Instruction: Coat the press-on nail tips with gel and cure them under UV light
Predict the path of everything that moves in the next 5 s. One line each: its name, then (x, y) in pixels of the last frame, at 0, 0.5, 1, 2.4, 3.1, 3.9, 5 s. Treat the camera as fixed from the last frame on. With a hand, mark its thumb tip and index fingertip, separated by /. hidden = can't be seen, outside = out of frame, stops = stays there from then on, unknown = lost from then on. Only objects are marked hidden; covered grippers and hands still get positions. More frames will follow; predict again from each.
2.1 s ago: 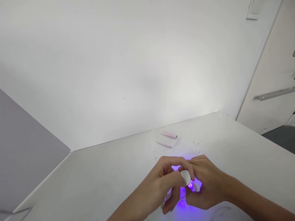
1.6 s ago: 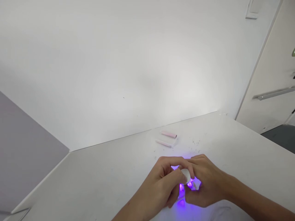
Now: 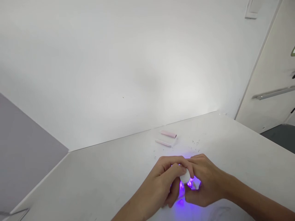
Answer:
left hand: (184, 172)/(191, 185) (183, 180)/(191, 186) (185, 180)/(191, 186) (179, 184)/(190, 185) (183, 177)/(190, 184) (182, 181)/(191, 185) (182, 176)/(190, 185)
right hand: (189, 186)/(187, 187) (189, 188)/(191, 189) (187, 187)/(191, 187) (188, 187)/(194, 187) (190, 187)/(191, 187) (187, 187)/(193, 187) (188, 187)/(190, 187)

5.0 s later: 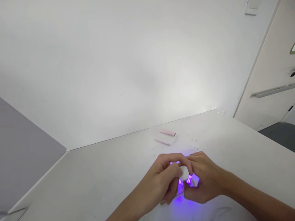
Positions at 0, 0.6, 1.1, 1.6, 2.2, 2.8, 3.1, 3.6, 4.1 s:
left hand: (181, 174)/(189, 183) (186, 167)/(190, 181) (182, 172)/(189, 182) (182, 165)/(189, 180) (183, 179)/(189, 181) (182, 171)/(189, 181) (183, 174)/(190, 182) (180, 175)/(189, 181) (183, 180)/(189, 183)

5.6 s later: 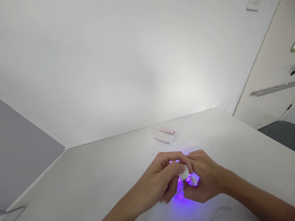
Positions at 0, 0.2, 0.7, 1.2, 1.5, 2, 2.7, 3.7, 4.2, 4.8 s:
press-on nail tip on holder: (188, 179) (188, 179) (188, 180) (188, 179) (188, 180) (188, 180) (183, 187) (183, 183) stops
left hand: (183, 169)/(188, 180) (182, 167)/(188, 180) (181, 165)/(189, 181) (182, 180)/(190, 182) (182, 172)/(189, 181) (183, 163)/(189, 179) (188, 169)/(190, 181) (182, 170)/(189, 181) stops
right hand: (190, 184)/(190, 184) (190, 183)/(189, 183) (189, 182)/(188, 183) (187, 183)/(190, 184) (188, 183)/(190, 183) (189, 182)/(190, 182) (191, 185)/(191, 185) (189, 185)/(185, 189) (190, 186)/(191, 184) (189, 185)/(188, 187)

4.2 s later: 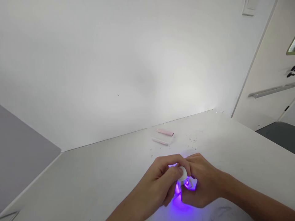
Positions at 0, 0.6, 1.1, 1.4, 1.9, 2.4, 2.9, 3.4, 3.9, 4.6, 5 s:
left hand: (181, 171)/(186, 184) (181, 170)/(186, 182) (183, 168)/(185, 184) (179, 171)/(185, 183) (183, 170)/(188, 184) (179, 181)/(187, 183) (179, 164)/(187, 183) (178, 177)/(186, 183) (176, 185)/(186, 182) (179, 166)/(186, 182) (179, 169)/(186, 184)
right hand: (188, 189)/(189, 187) (188, 189)/(186, 191) (188, 188)/(186, 187) (187, 188)/(186, 188) (188, 188)/(187, 186) (187, 188)/(190, 186) (187, 188)/(183, 190) (188, 189)/(191, 187) (187, 189)/(190, 186) (188, 189)/(184, 189) (188, 189)/(185, 191)

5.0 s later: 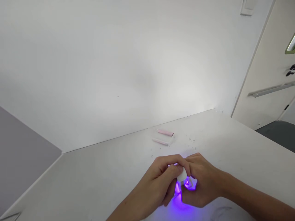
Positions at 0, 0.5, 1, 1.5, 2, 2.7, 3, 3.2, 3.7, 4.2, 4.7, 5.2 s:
small white UV flashlight: (182, 176) (181, 178) (181, 183) stops
press-on nail tip on holder: (182, 187) (180, 191) hidden hidden hidden hidden hidden hidden hidden hidden hidden (180, 193)
left hand: (179, 169)/(186, 184) (169, 195)/(186, 187) (175, 190)/(186, 190) (177, 179)/(185, 188) (174, 186)/(185, 188) (173, 190)/(186, 189) (178, 175)/(184, 187) (176, 189)/(186, 190) (180, 172)/(185, 186) (173, 192)/(186, 189) (175, 186)/(186, 188) (178, 177)/(184, 187)
right hand: (188, 189)/(185, 190) (189, 189)/(184, 187) (188, 191)/(182, 189) (189, 190)/(190, 187) (190, 190)/(188, 189) (189, 190)/(185, 189) (190, 189)/(193, 184) (189, 189)/(189, 187) (189, 189)/(192, 186) (189, 190)/(182, 190) (186, 190)/(182, 190) (187, 190)/(189, 188)

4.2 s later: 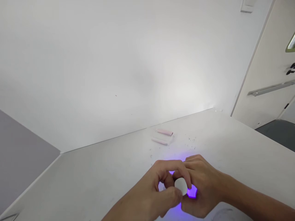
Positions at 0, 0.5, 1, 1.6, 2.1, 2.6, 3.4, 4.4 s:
small white UV flashlight: (181, 186) (181, 186) (181, 186) (182, 186) (184, 179) (184, 181) (183, 183) (184, 184)
left hand: (172, 197)/(186, 195) (175, 191)/(186, 193) (178, 181)/(184, 192) (178, 175)/(187, 191) (181, 172)/(194, 183) (179, 172)/(190, 188) (180, 187)/(190, 189) (180, 174)/(188, 190)
right hand: (189, 194)/(183, 194) (186, 194)/(182, 194) (187, 194)/(190, 192) (189, 193)/(194, 190) (190, 192)/(184, 199) (190, 194)/(184, 199) (188, 194)/(189, 195) (189, 192)/(190, 191)

